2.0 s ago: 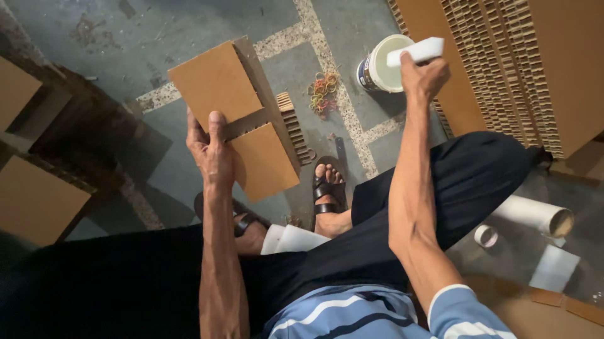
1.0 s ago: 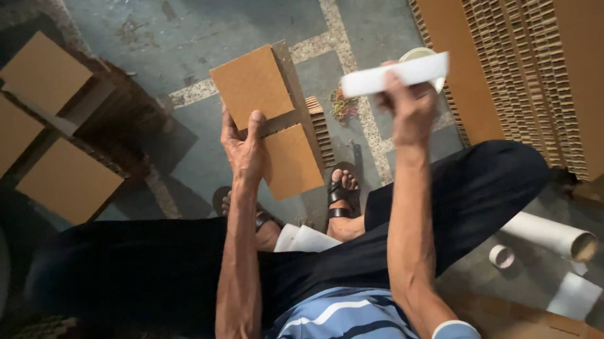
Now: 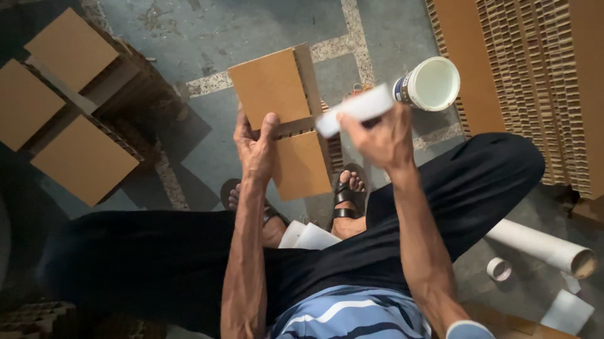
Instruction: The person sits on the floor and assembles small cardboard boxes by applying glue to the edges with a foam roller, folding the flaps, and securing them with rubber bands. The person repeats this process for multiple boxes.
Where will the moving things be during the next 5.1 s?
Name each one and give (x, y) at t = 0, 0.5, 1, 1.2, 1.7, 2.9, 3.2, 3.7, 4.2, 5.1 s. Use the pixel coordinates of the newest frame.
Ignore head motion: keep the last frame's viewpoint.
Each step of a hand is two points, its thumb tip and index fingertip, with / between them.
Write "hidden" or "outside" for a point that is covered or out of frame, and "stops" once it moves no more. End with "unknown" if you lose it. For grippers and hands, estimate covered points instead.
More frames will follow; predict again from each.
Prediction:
three-panel honeycomb cardboard piece: (288, 124) (289, 126) (292, 130) (295, 135) (299, 137) (292, 137) (287, 134) (298, 141) (286, 127) (273, 126)
white foam glue applicator: (355, 109) (353, 117) (354, 109) (364, 52) (373, 59) (368, 95) (360, 128) (371, 63) (362, 181) (359, 158)
left hand: (273, 114)/(259, 93) (273, 119)/(258, 93) (278, 119)/(262, 93) (283, 123)/(267, 95) (284, 124)/(270, 96) (273, 126)/(266, 101) (268, 122)/(265, 101) (282, 128)/(278, 103) (265, 118)/(261, 98) (247, 119)/(258, 103)
right hand: (340, 114)/(347, 101) (342, 129)/(351, 113) (341, 120)/(344, 115) (349, 64)/(365, 49) (357, 65)/(361, 49) (352, 98)/(353, 83) (347, 136)/(349, 118) (354, 68)/(360, 49) (351, 186)/(352, 178) (344, 167)/(346, 156)

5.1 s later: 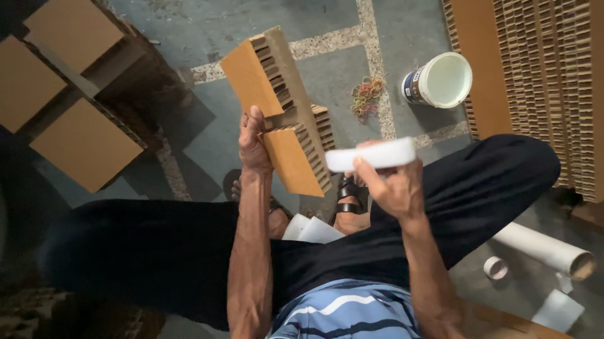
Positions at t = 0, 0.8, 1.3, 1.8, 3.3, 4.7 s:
three-panel honeycomb cardboard piece: (281, 118) (263, 99) (277, 88) (306, 93) (288, 93) (282, 98)
white foam glue applicator: (371, 154) (458, 79) (477, 83) (451, 76) (336, 88) (474, 85)
left hand: (254, 110)/(265, 93) (213, 105)/(232, 87) (244, 108)/(253, 102) (272, 112)/(282, 100) (267, 120)/(276, 103) (263, 130)/(242, 134)
right hand: (355, 164)/(357, 152) (448, 81)/(460, 83) (470, 82)/(474, 87) (444, 77)/(440, 72) (320, 96)/(330, 85) (465, 82)/(472, 82)

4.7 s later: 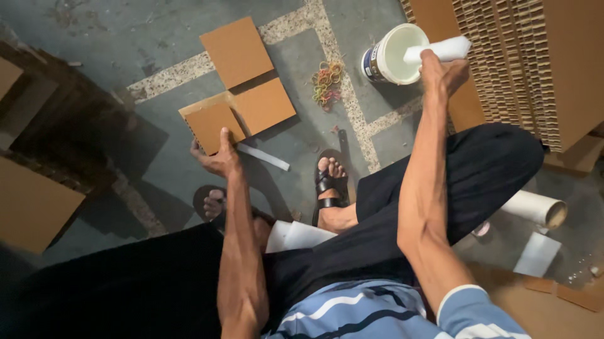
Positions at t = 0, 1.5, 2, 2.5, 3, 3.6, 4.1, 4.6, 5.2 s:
three-panel honeycomb cardboard piece: (238, 91) (259, 90) (255, 89) (257, 87) (267, 102) (265, 105) (263, 100) (238, 88) (223, 73)
white foam glue applicator: (438, 51) (280, 117) (266, 89) (288, 112) (272, 89) (251, 40) (267, 81) (393, 58) (434, 47)
left hand: (223, 130)/(201, 138) (251, 126)/(238, 135) (252, 125)/(239, 135) (254, 125)/(242, 134) (265, 140)/(250, 150) (264, 141)/(250, 151) (262, 137)/(249, 148) (207, 96)/(169, 65) (253, 130)/(223, 116)
right hand: (428, 48)/(435, 48) (274, 119)/(279, 107) (258, 91)/(263, 82) (281, 117)/(287, 113) (264, 90)/(269, 80) (239, 40)/(251, 27) (262, 89)/(269, 85) (377, 57)/(395, 46) (420, 51)/(434, 48)

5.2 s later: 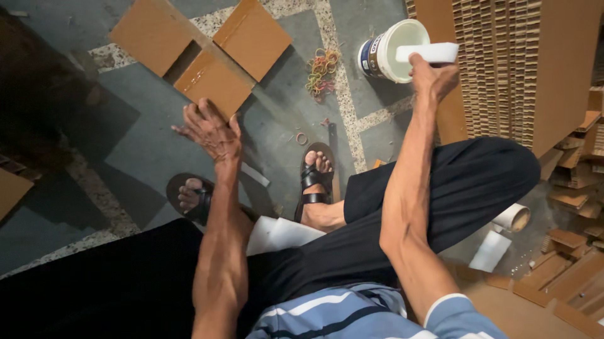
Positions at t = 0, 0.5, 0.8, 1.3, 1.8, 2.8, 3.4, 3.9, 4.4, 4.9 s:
three-panel honeycomb cardboard piece: (208, 52) (232, 58) (225, 64) (233, 65) (232, 65) (231, 65) (229, 66) (226, 52) (225, 41) (229, 41)
white foam glue applicator: (428, 53) (438, 57) (389, 65) (266, 95) (243, 43) (249, 54) (305, 90) (309, 95) (396, 100) (390, 95)
left hand: (236, 118)/(204, 100) (231, 123)/(217, 104) (231, 125)/(229, 106) (239, 123)/(235, 106) (243, 124)/(237, 107) (241, 124)/(236, 106) (236, 122)/(200, 104) (226, 109)/(205, 101) (226, 104)/(209, 101) (227, 100)/(211, 98)
right hand: (415, 54)/(427, 53) (427, 59)/(434, 62) (383, 65)/(383, 66) (267, 96)/(273, 83) (246, 41)/(255, 31) (251, 60)/(255, 55) (299, 89)/(301, 86) (301, 94)/(304, 90) (399, 107)/(390, 97) (387, 102)/(383, 91)

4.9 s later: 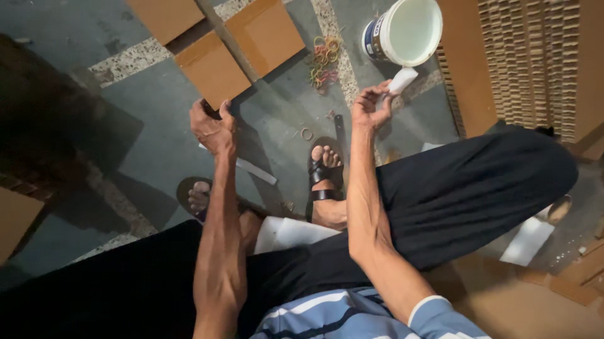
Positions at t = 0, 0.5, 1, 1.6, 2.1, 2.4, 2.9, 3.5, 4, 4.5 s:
three-panel honeycomb cardboard piece: (220, 40) (221, 47) (216, 59) (198, 63) (206, 65) (203, 64) (217, 81) (216, 76) (216, 64) (218, 44)
white foam glue applicator: (399, 83) (370, 94) stops
left hand: (225, 103)/(207, 102) (226, 108)/(207, 107) (228, 112)/(208, 111) (225, 114)/(191, 112) (167, 38)/(150, 10) (169, 51)/(169, 25) (212, 75)/(214, 39) (223, 59)/(212, 27) (230, 42)/(206, 14) (222, 20)/outside
right hand: (398, 89)/(392, 76) (312, 70)/(321, 58) (258, 70)/(270, 48) (241, 82)/(248, 51) (239, 85)/(244, 59) (237, 83)/(243, 59) (236, 89)/(246, 60) (240, 72)/(242, 41) (237, 53)/(241, 38) (246, 67)/(258, 51)

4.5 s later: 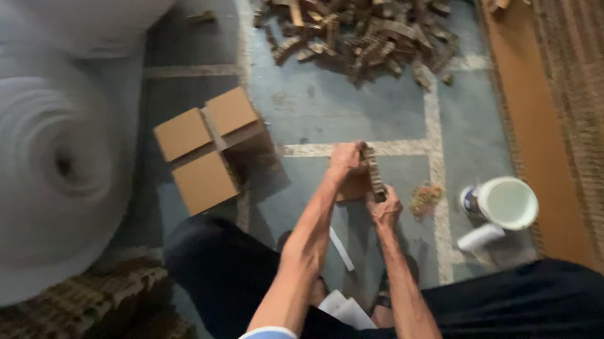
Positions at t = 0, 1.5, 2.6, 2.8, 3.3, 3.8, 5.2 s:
three-panel honeycomb cardboard piece: (359, 174) (345, 181) (341, 175) (342, 175) (342, 174) (344, 174) (337, 186)
thin rubber band: hidden (414, 196) (362, 177) (365, 181) (362, 177) (362, 178) (330, 190)
left hand: (368, 163)/(364, 147) (355, 170)/(342, 148) (360, 175)/(342, 144) (359, 177)/(341, 145) (359, 176)/(342, 144) (357, 176)/(342, 146) (302, 164)/(305, 157)
right hand: (370, 193)/(381, 187) (418, 195)/(421, 195) (365, 177)/(365, 178) (369, 183)/(368, 183) (371, 166)/(374, 155) (362, 176)/(372, 160) (345, 187)/(350, 161)

